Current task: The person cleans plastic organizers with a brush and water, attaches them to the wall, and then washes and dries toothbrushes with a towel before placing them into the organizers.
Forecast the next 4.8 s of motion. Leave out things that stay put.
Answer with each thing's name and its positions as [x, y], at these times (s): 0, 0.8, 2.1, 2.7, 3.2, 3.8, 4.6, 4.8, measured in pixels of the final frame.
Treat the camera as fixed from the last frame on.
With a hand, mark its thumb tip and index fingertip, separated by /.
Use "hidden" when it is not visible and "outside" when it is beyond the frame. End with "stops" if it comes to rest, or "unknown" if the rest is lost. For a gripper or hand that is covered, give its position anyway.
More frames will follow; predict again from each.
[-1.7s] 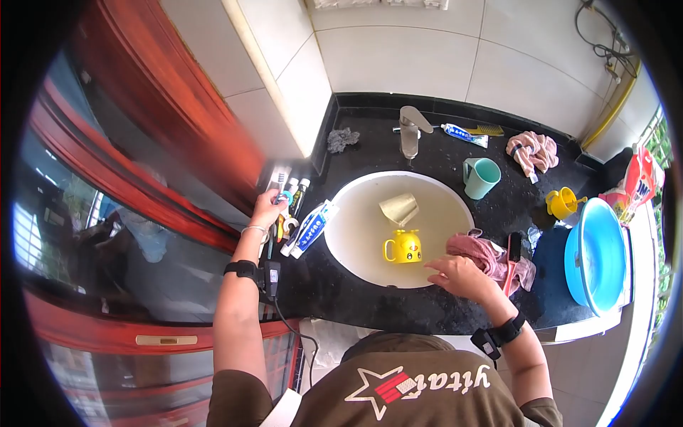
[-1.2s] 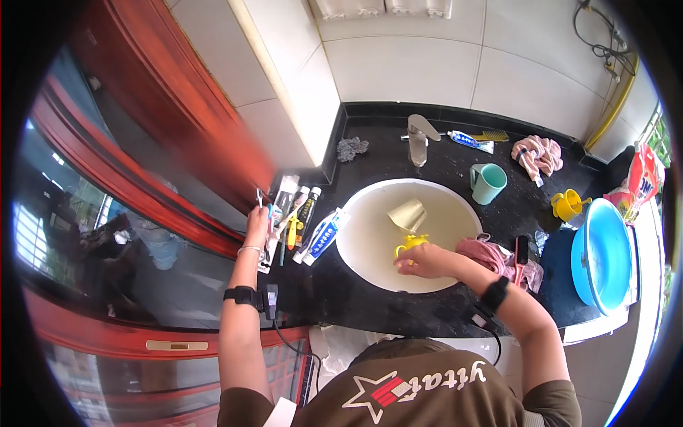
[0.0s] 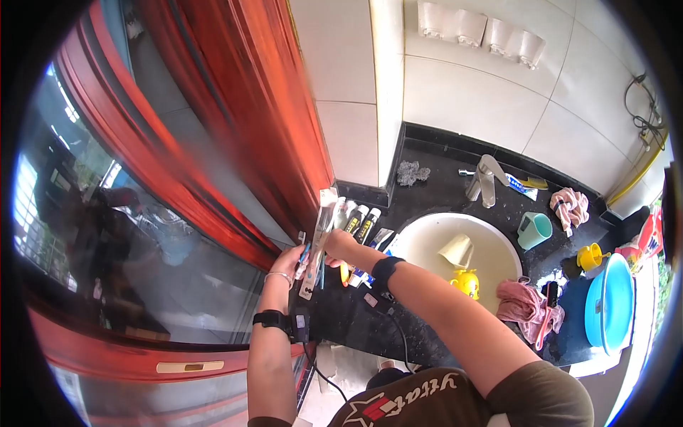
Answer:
bunch of toothbrushes (pink and blue U-shaped, black and white): [302, 254] [322, 227] [404, 175] [415, 149] [402, 165] [421, 148] [426, 135] [429, 131]
toothbrush in clear packaging: [318, 241] [348, 200] [419, 121] [464, 27] outside [525, 16] stops
dark green toothbrush: [322, 271] [335, 204] [549, 35] stops
left hand: [306, 243]/[306, 256] [327, 219]/[333, 222] [402, 160]/[406, 167] [413, 130]/[417, 125] [397, 151]/[408, 150] [412, 134]/[417, 134] [423, 133]/[427, 124] [425, 129]/[434, 120]
right hand: [327, 249]/[328, 254] [328, 219]/[337, 226] [518, 38]/[516, 31] [459, 25]/[461, 29] outside [459, 113]/[455, 103] [425, 139]/[425, 129] [428, 133]/[428, 125]

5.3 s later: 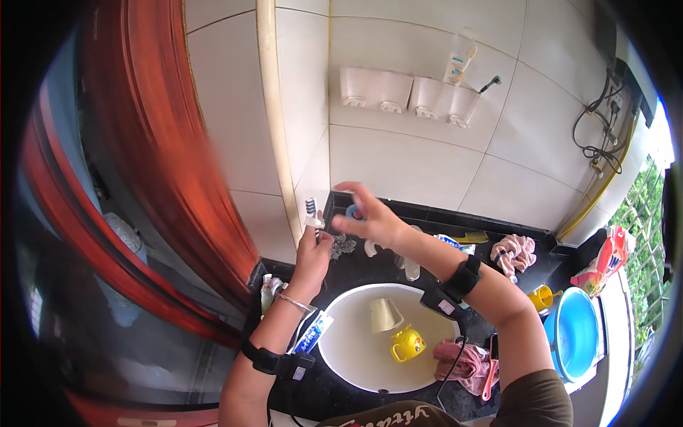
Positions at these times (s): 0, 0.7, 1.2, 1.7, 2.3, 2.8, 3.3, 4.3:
bunch of toothbrushes (pink and blue U-shaped, black and white): [339, 224] [328, 260] [395, 316] [399, 313] [394, 286] [391, 284] [401, 287] [410, 295]
left hand: [329, 238]/[323, 216] [319, 234]/[337, 229] [399, 305]/[395, 312] [408, 302]/[406, 300] [401, 290]/[396, 283] [391, 287]/[387, 280] [402, 289]/[396, 282] [417, 290]/[414, 292]
right hand: [336, 225]/[338, 199] [404, 332]/[385, 321] [411, 301]/[405, 299] [408, 291]/[401, 291] [412, 280]/[408, 279] [397, 293]/[395, 292] [406, 288]/[406, 295] [424, 297]/[422, 298]

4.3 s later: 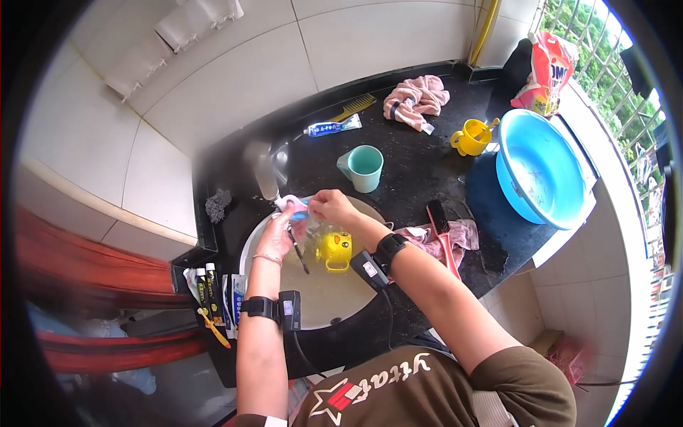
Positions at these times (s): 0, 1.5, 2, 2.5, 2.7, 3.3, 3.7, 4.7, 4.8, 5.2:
bunch of toothbrushes (pink and blue U-shaped, black and white): [293, 213] [279, 229] [282, 220] [322, 232] [331, 236] [322, 244] [323, 253] [326, 265] [330, 263] [319, 264]
pink towel: [432, 243] [432, 243] [432, 243] [410, 254] [409, 245] [409, 253] [406, 249] [412, 253] stops
red long-handled scrub brush: [443, 237] [448, 245] [467, 197] stops
left hand: [294, 205]/[297, 207] [266, 215]/[268, 214] [273, 208]/[274, 207] [325, 221]/[323, 222] [335, 233]/[330, 236] [320, 236]/[318, 235] [322, 253]/[317, 253] [319, 248]/[320, 253] [334, 248]/[335, 261] [324, 255]/[324, 269]
right hand: [312, 206]/[313, 207] [442, 239]/[452, 228] [418, 242]/[424, 211] [335, 243]/[344, 211] [347, 208]/[350, 209] [335, 239]/[334, 230] [366, 200]/[355, 206] [360, 224]/[358, 211] [352, 231]/[354, 212] [364, 234]/[356, 220]

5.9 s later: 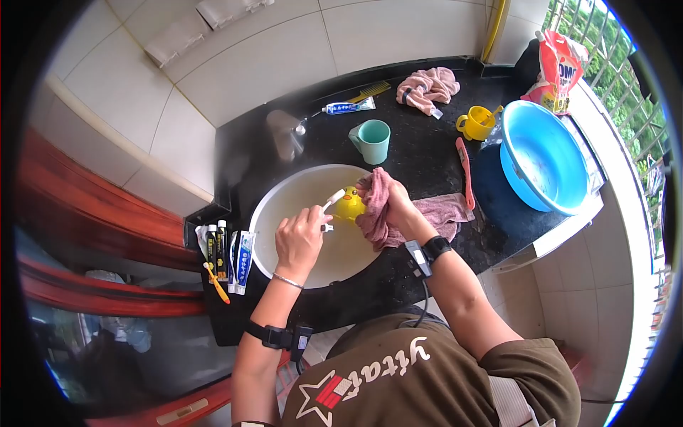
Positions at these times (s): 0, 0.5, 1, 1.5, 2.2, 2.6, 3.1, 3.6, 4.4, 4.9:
bunch of toothbrushes (pink and blue U-shaped, black and white): [322, 213] [332, 218] [323, 223] [320, 220] [290, 202] [306, 193] [301, 189] [298, 194] [304, 209] [316, 215]
left hand: [325, 218]/[319, 219] [337, 222]/[327, 221] [334, 213]/[329, 222] [316, 199]/[319, 212] [275, 191]/[289, 189] [304, 185]/[306, 189] [297, 183]/[297, 184] [290, 184]/[285, 185] [297, 194]/[304, 203] [310, 198]/[315, 215]
right hand: [381, 170]/[368, 176] [350, 182]/[348, 187] [340, 197]/[343, 195] [335, 215]/[332, 205] [328, 226]/[324, 220] [314, 214]/[318, 197] [319, 196]/[323, 191] [320, 206]/[326, 190] [328, 212]/[323, 196] [332, 187]/[325, 180]

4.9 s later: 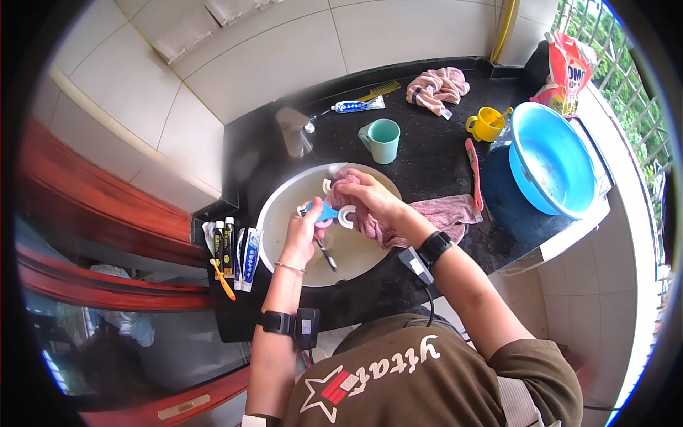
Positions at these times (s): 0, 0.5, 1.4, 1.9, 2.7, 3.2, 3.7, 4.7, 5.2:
bunch of toothbrushes (pink and blue U-shaped, black and white): [324, 213] [322, 220] [327, 228] [331, 226] [308, 215] [314, 213] [309, 211] [273, 194] [249, 213]
pink towel: [406, 217] [406, 221] [416, 216] [408, 218] [405, 219] [409, 221] [414, 221] [439, 212] [439, 212]
left hand: [319, 197]/[324, 213] [323, 207]/[316, 223] [331, 220]/[320, 225] [332, 221]/[331, 210] [316, 222]/[320, 214] [317, 226]/[325, 215] [315, 215]/[314, 207] [271, 179]/[275, 179] [247, 202]/[256, 198]
right hand: [341, 185]/[334, 178] [346, 212]/[344, 203] [338, 211]/[344, 202] [350, 189]/[345, 194] [348, 201]/[347, 203] [350, 189]/[345, 202] [338, 209]/[338, 206] [377, 190]/[363, 168] [344, 179]/[343, 198]

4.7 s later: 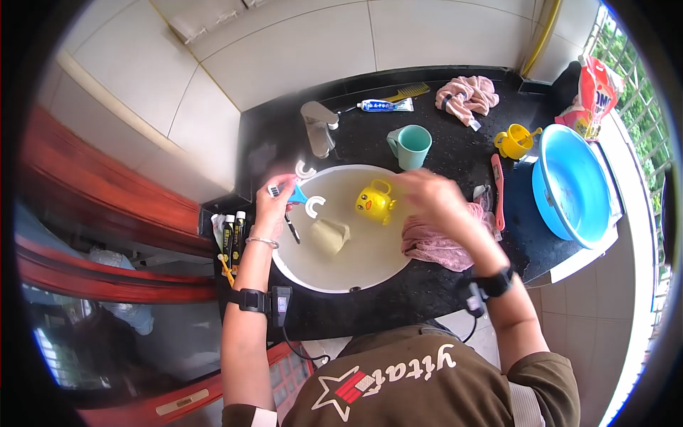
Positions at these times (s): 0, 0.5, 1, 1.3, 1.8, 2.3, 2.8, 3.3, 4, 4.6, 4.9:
bunch of toothbrushes (pink and blue U-shaped, black and white): [293, 195] [266, 213] [261, 211] [290, 215] [304, 219] [306, 212] [319, 197] [314, 188] [325, 195] [318, 201] [318, 198]
left hand: [293, 180]/[296, 179] [264, 201]/[275, 198] [258, 200]/[266, 193] [289, 201]/[300, 198] [306, 204]/[314, 204] [307, 200]/[317, 200] [314, 181]/[310, 177] [315, 178]/[318, 170] [325, 171]/[336, 181] [328, 182]/[332, 180] [325, 184]/[327, 186]
right hand: [409, 205]/[397, 180] [386, 198]/[379, 215] [336, 188]/[333, 166] [297, 195]/[287, 175] [325, 203]/[326, 194] [323, 199]/[315, 177] [322, 93]/[310, 101] [322, 166]/[315, 166] [328, 169]/[331, 170] [331, 170]/[334, 174] [333, 182]/[330, 179]

